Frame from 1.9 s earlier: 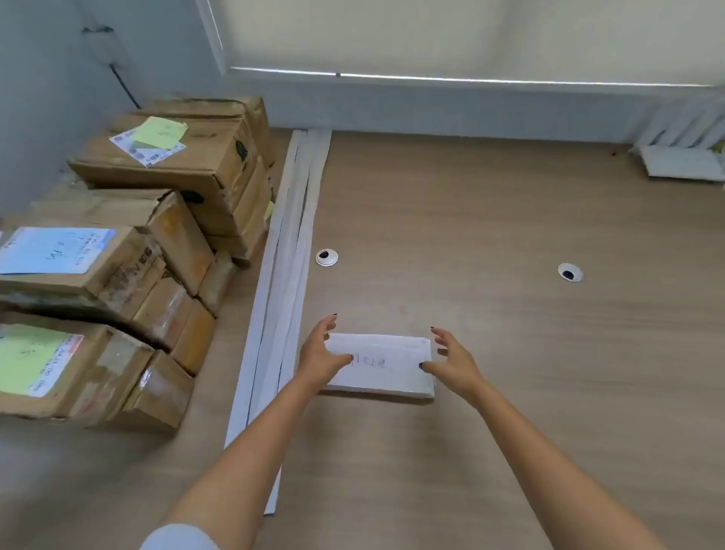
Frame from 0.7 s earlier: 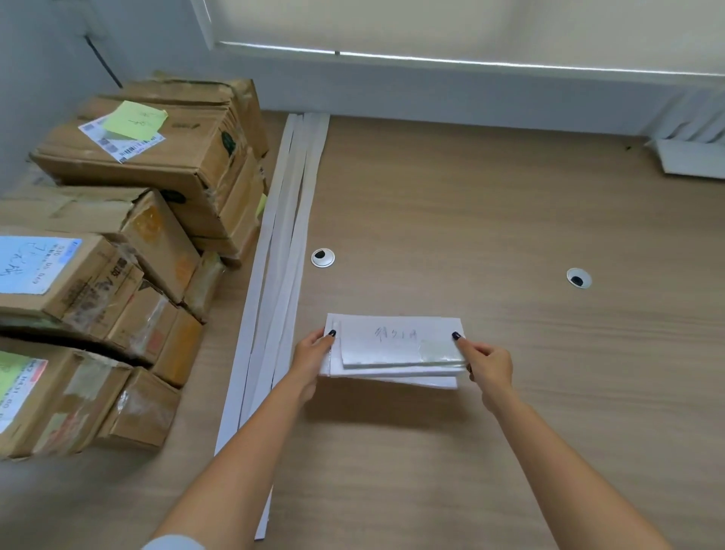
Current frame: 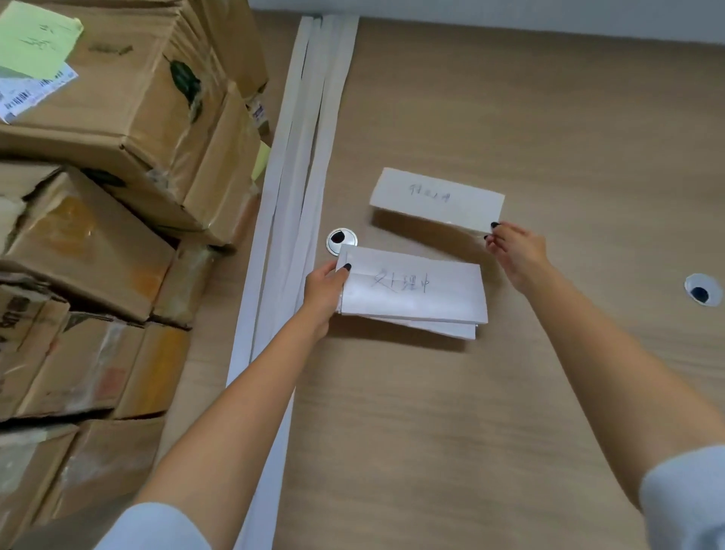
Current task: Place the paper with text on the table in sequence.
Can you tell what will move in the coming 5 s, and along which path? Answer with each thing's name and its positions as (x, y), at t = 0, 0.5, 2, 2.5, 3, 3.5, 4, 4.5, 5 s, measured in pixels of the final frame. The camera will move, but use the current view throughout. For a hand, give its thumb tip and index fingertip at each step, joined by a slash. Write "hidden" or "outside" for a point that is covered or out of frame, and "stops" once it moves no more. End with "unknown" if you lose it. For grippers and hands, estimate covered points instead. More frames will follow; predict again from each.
small white card labeled 待处理: (437, 201) (415, 130) (396, 124) stops
white card labeled 处理中: (412, 287) (419, 221) (633, 314) (653, 259) (598, 167) (560, 145) stops
white card labeled 已完成: (425, 328) (428, 253) (613, 358) (616, 336) (578, 275) (572, 246) (633, 275) outside outside
left hand: (348, 267)/(355, 262) (360, 202)/(362, 202) (549, 323)/(556, 310) (551, 323)/(559, 318) (517, 258)/(533, 257) (517, 239)/(529, 230) (570, 267)/(577, 263) (723, 348)/outside outside
right hand: (492, 230)/(492, 226) (461, 146)/(468, 143) outside outside (666, 197)/(664, 192) (623, 164)/(630, 162) (713, 243)/(703, 248) outside outside

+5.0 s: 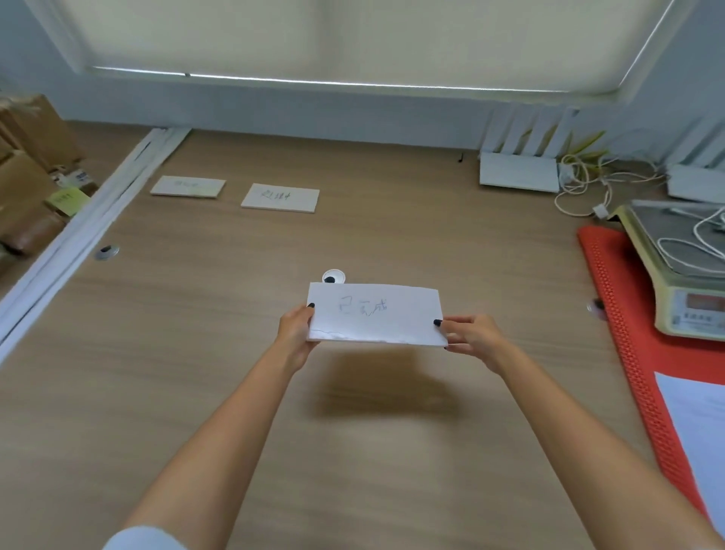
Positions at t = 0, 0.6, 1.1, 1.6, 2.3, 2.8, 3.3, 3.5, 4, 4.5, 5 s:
white card labeled 已完成: (376, 314) (388, 256) (393, 209) stops
white card labeled 异常: hidden (366, 299) (363, 279) (383, 270) (490, 255) (512, 228) (510, 220) stops
left hand: (315, 314)/(328, 307) (318, 297)/(330, 288) (317, 274)/(327, 269) (337, 265)/(349, 258) (446, 254)/(442, 246) (478, 232)/(471, 219) (468, 223)/(467, 212) (436, 229)/(440, 231) (441, 232)/(439, 227) (428, 257)/(428, 240) (359, 301)/(364, 266)
right hand: (434, 325)/(436, 320) (434, 265)/(435, 261) (426, 218)/(428, 214) (437, 207)/(446, 207) (533, 259)/(538, 256) (551, 243)/(552, 233) (548, 239)/(561, 224) (554, 248)/(564, 237) (558, 253)/(571, 244) (504, 264)/(510, 245) (411, 316)/(419, 276)

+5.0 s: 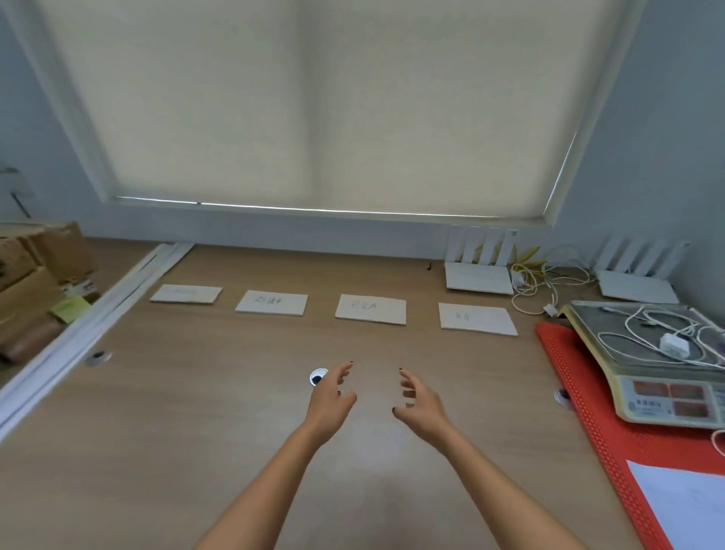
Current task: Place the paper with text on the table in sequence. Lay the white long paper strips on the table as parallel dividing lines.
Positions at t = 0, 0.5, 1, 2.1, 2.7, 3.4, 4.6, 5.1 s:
long white paper strip: hidden hidden hidden outside outside hidden hidden (21, 401)
long white paper strip: hidden hidden hidden hidden hidden (7, 388) (13, 365) (26, 354)
long white paper strip: hidden hidden hidden hidden hidden outside outside (3, 378)
left hand: (348, 396)/(351, 363) (187, 442)/(202, 389) (83, 467)/(107, 406) outside outside outside outside outside/(3, 397)
right hand: (395, 409)/(400, 371) (216, 447)/(247, 393) (120, 461)/(165, 401) outside/(1, 403) outside/(15, 412) outside outside/(9, 402) (4, 392)/outside

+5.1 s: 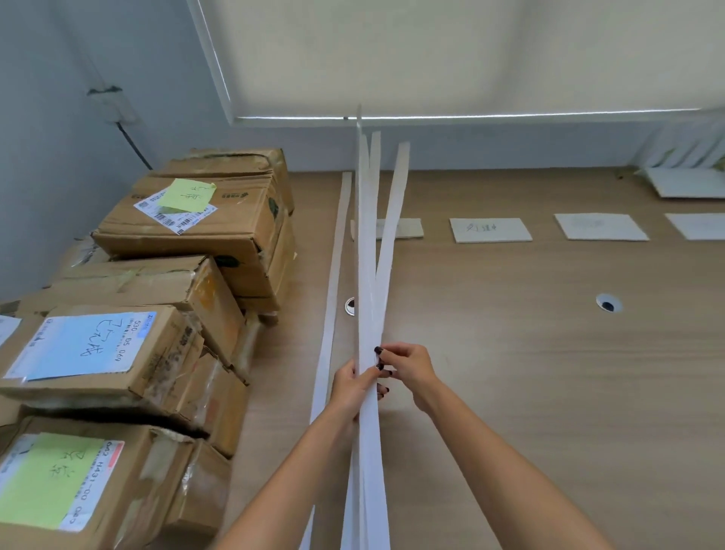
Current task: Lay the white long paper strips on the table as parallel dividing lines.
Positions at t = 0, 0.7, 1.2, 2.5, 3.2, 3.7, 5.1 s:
long white paper strip: (381, 312) (478, 361) (481, 348) (465, 354) stops
long white paper strip: (372, 340) (407, 352) (416, 336) (446, 340) (650, 401) (694, 380) (625, 338)
long white paper strip: (367, 346) (409, 349) (418, 331) (453, 339) (700, 388) outside (669, 331)
long white paper strip: (364, 346) (414, 354) (423, 336) (456, 339) (690, 378) (719, 363) (656, 318)
left hand: (380, 366)/(380, 360) (429, 385)/(426, 382) (439, 370)/(431, 363) (469, 359)/(463, 353) (720, 395)/(697, 391) outside (672, 349)/(669, 337)
right hand: (381, 355)/(374, 354) (494, 372)/(487, 371) (497, 370)/(492, 369) (489, 356)/(478, 358) outside/(719, 425) outside (701, 386)/(675, 381)

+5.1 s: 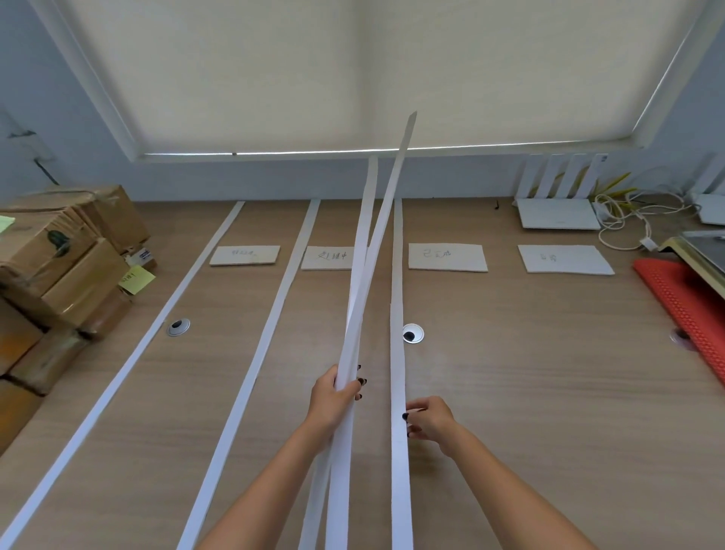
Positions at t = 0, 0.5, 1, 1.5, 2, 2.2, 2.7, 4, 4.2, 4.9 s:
long white paper strip: (398, 369) (414, 384) stops
long white paper strip: (350, 363) (374, 374) (569, 419) (662, 411) (626, 388) (620, 384) (661, 376) stops
long white paper strip: (349, 349) (372, 354) (528, 375) (590, 377) (568, 365) (571, 363) (619, 376) outside outside outside
left hand: (357, 380)/(358, 369) (380, 384)/(381, 376) (550, 400)/(551, 401) (610, 408)/(610, 398) (585, 393)/(583, 382) (589, 391)/(587, 381) (642, 410)/(628, 395) outside outside outside
right hand: (417, 420)/(406, 414) (415, 414)/(416, 413) (565, 446)/(544, 429) (657, 455)/(637, 441) (625, 420)/(607, 411) (619, 413)/(604, 407) (640, 366)/(622, 366) outside outside outside

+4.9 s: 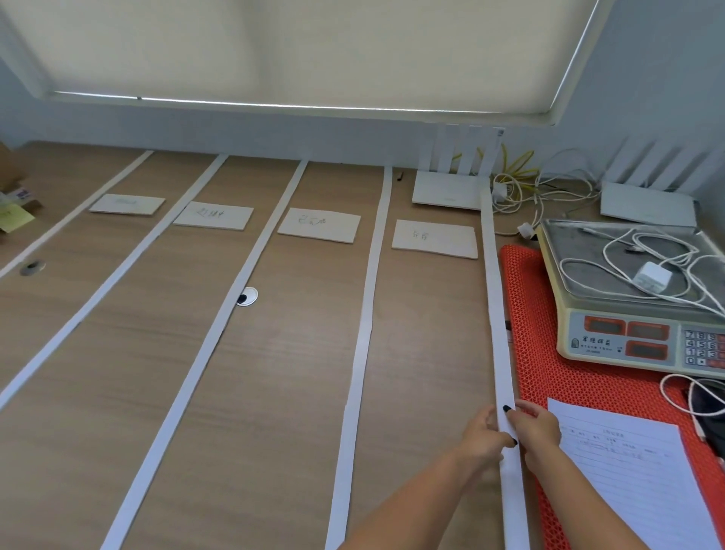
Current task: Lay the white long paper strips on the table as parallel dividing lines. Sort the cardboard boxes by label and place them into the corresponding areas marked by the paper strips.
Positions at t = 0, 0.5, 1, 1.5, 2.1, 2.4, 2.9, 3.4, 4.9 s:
long white paper strip: (502, 363) (498, 355) (497, 353) (482, 329) (482, 329) (482, 329) (482, 329) (482, 329) hidden
left hand: (509, 443)/(502, 411) (503, 436)/(493, 404) (499, 434)/(497, 405) (490, 424)/(479, 396) (360, 351)/(356, 321) (252, 321)/(249, 284) (70, 318)/(81, 265) outside/(22, 287) outside
right hand: (509, 411)/(512, 401) (507, 409)/(512, 406) (508, 419)/(508, 418) (510, 421)/(518, 413) (438, 364)/(444, 351) (346, 335)/(363, 313) (119, 322)/(155, 282) (50, 337)/(83, 294) outside

